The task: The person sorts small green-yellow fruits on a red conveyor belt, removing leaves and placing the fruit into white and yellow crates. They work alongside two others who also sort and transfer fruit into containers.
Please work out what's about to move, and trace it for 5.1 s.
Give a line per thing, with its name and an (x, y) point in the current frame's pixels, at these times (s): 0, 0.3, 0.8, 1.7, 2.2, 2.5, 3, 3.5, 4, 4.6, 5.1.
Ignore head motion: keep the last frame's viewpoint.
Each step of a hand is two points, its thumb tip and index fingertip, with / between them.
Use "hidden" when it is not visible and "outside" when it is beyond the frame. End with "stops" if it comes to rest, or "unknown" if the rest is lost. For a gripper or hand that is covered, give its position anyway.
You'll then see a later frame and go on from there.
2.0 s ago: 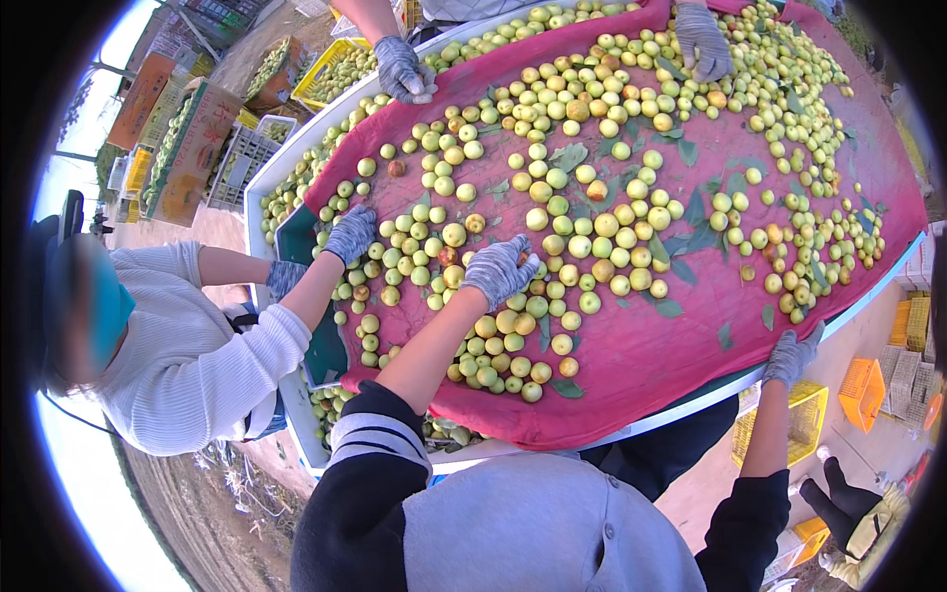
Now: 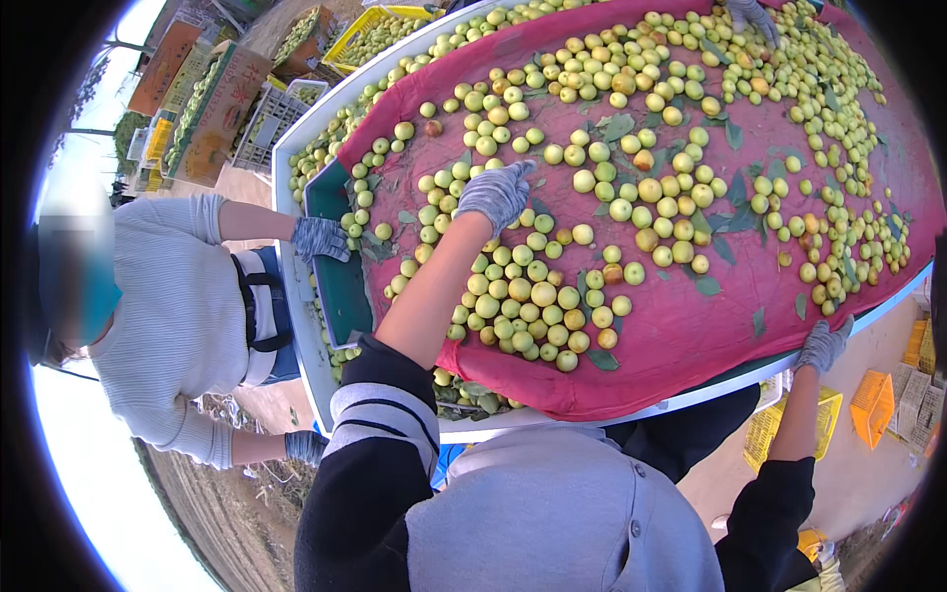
handful of reddish fruits: hidden (535, 179) hidden hidden (479, 276) (443, 238) (391, 182) (374, 316) hidden hidden hidden
left hand: (520, 186)/(526, 164) (529, 194)/(533, 173) (592, 202)/(596, 199) (471, 235)/(479, 212) (488, 276)/(494, 260) (405, 184)/(396, 169) (380, 174)/(390, 162) (348, 317)/(362, 281) (328, 457)/(321, 445) (342, 447)/(348, 447) (351, 441)/(327, 435)
right hand: (825, 323)/(851, 314) (825, 325)/(851, 315) (822, 327)/(848, 316) (820, 325)/(847, 314) (825, 312)/(850, 306) (829, 326)/(853, 316) (830, 330)/(853, 321) (828, 297)/(851, 293) (822, 289)/(846, 286) (821, 300)/(846, 294) (820, 298)/(847, 293)

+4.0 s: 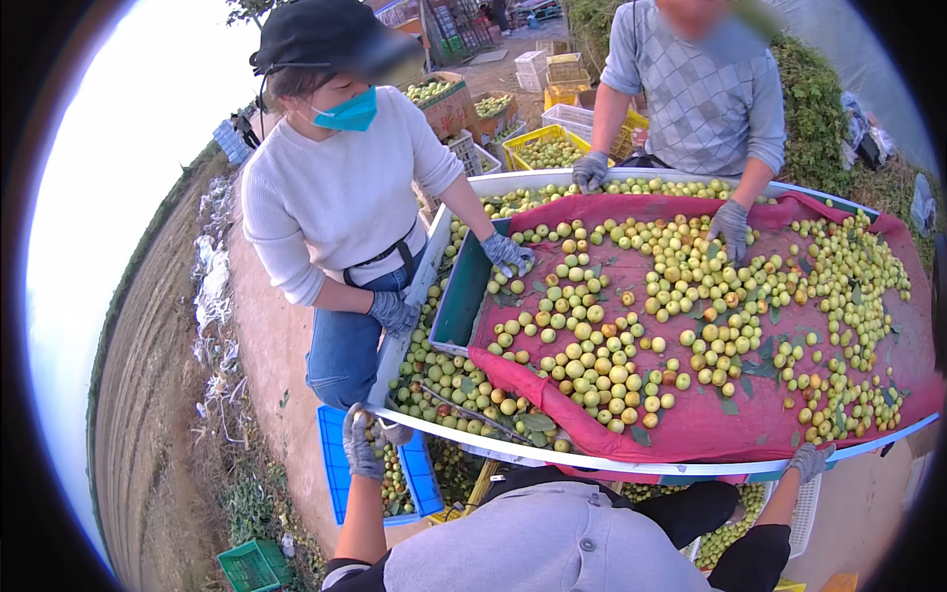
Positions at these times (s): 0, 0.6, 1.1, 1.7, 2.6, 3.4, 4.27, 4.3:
left hand: (362, 416)/(359, 406) (351, 433)/(355, 436) (408, 409)/(395, 389) (580, 407)/(603, 391) (697, 291)/(698, 280) (785, 257)/(785, 253) (652, 325)/(655, 320) (648, 324)/(651, 319)
right hand: (815, 445)/(836, 444) (812, 450)/(834, 448) (812, 448)/(836, 446) (811, 447)/(834, 446) (803, 461)/(828, 455) (796, 473)/(821, 466) (805, 461)/(827, 455) (805, 460)/(827, 455)

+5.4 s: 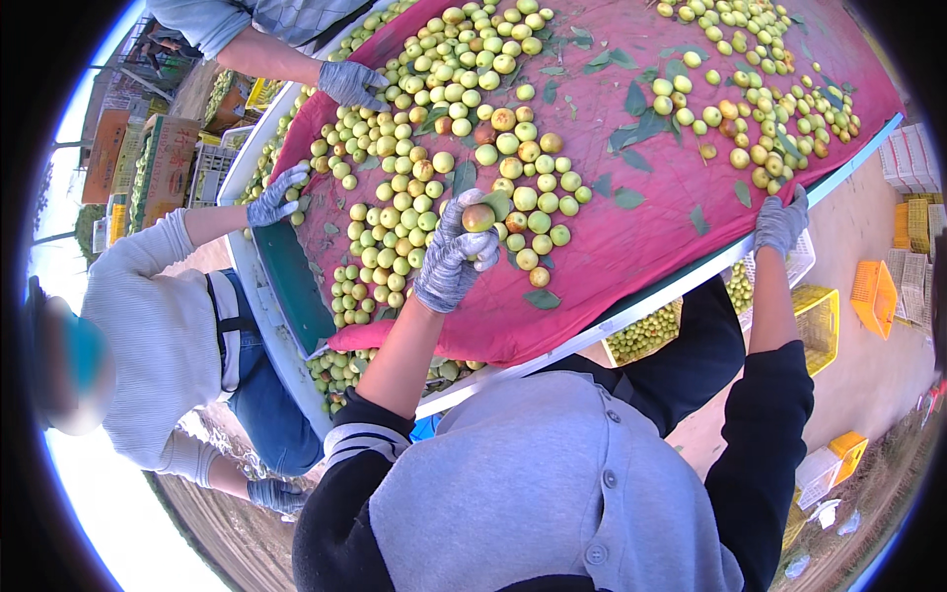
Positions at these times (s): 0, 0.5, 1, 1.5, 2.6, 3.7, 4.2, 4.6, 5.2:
dark red fruit: (482, 135) (482, 135) (503, 171) hidden hidden hidden hidden hidden hidden
left hand: (478, 239)/(475, 192) (466, 211)/(466, 206) (517, 178)/(504, 166) (454, 128)/(448, 124) (434, 438)/(432, 422) (514, 119)/(503, 100) (525, 27)/(513, 10) (439, 98)/(428, 80) (445, 308)/(432, 278)
right hand: (776, 196)/(798, 183) (776, 195)/(798, 184) (778, 203)/(800, 189) (778, 202)/(800, 189) (774, 174)/(799, 167) (779, 214)/(800, 197) (780, 233)/(801, 208) (774, 215)/(796, 197) unknown

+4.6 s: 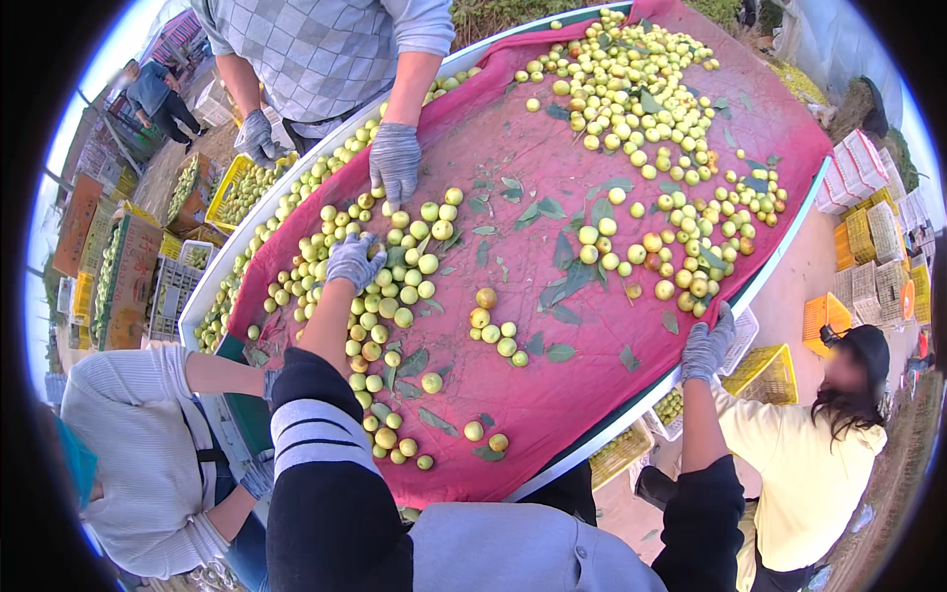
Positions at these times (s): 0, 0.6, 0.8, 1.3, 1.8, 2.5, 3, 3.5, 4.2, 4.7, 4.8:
yellow-brown fruit: hidden hidden hidden hidden hidden hidden hidden (495, 298) (495, 298) (490, 296) (474, 338)
left hand: (382, 254)/(372, 234) (401, 462)/(387, 438) (400, 516)/(385, 500) (413, 577)/(403, 569) (378, 562)/(366, 552) (376, 547)/(366, 534) (401, 500)/(387, 483) (440, 432)/(436, 405) (414, 415)/(415, 400) (353, 443)/(328, 422) (361, 441)/(326, 417)
right hand: (703, 327)/(724, 303) (708, 509)/(822, 445) unknown

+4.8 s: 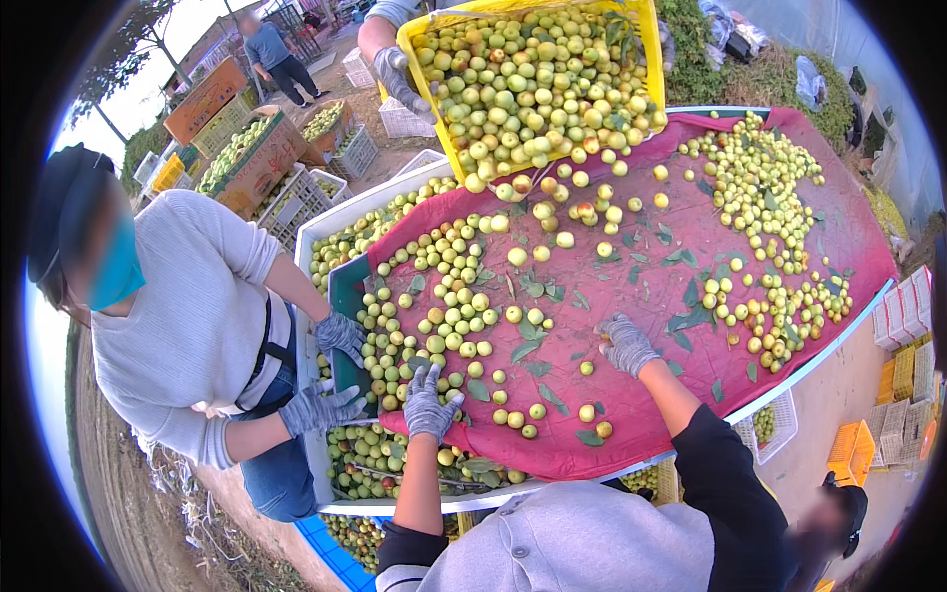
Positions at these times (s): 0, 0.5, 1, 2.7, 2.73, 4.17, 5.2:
left hand: (460, 399)/(435, 366) (469, 399)/(429, 351) (468, 392)/(425, 353) (446, 380)/(425, 355) (447, 380)/(425, 354) (438, 382)/(424, 367) (496, 360)/(485, 339)
right hand: (605, 348)/(604, 329) (662, 395)/(670, 375) (661, 402)/(664, 394) (655, 402)/(658, 400) (653, 402)/(657, 398) (691, 337)/(698, 329) (747, 309)/(749, 306)

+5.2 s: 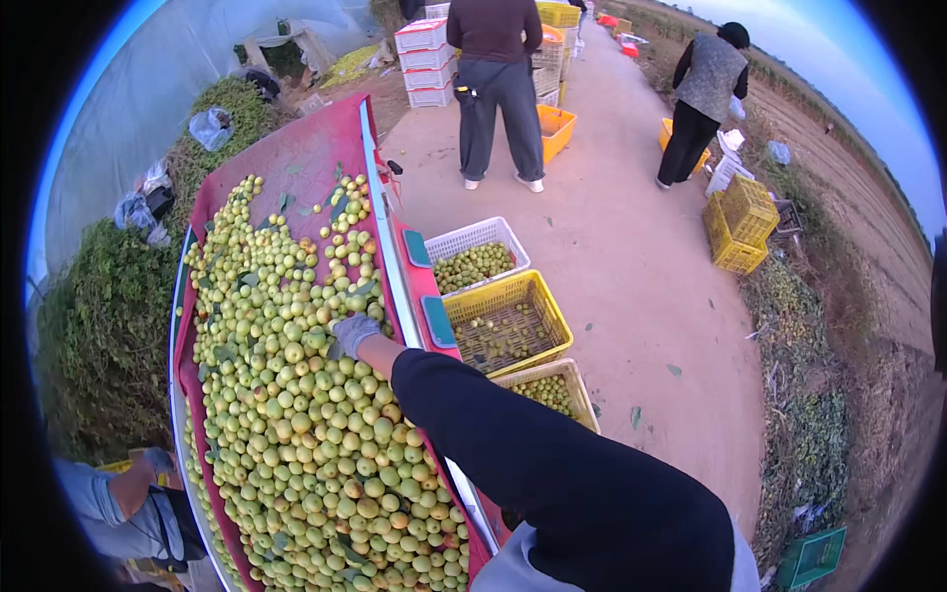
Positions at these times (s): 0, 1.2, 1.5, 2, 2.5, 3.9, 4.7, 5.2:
bunch of green leaves: (334, 348) (320, 456) (348, 546) (374, 565) (272, 519) (265, 574) (291, 555) (284, 558)
right hand: (343, 337)/(342, 331) (338, 454)/(322, 448) (352, 539)/(333, 538) (358, 555)/(356, 558) (283, 527)/(271, 512) (269, 571)/(258, 567) (295, 559)/(282, 556) (294, 564)/(282, 554)

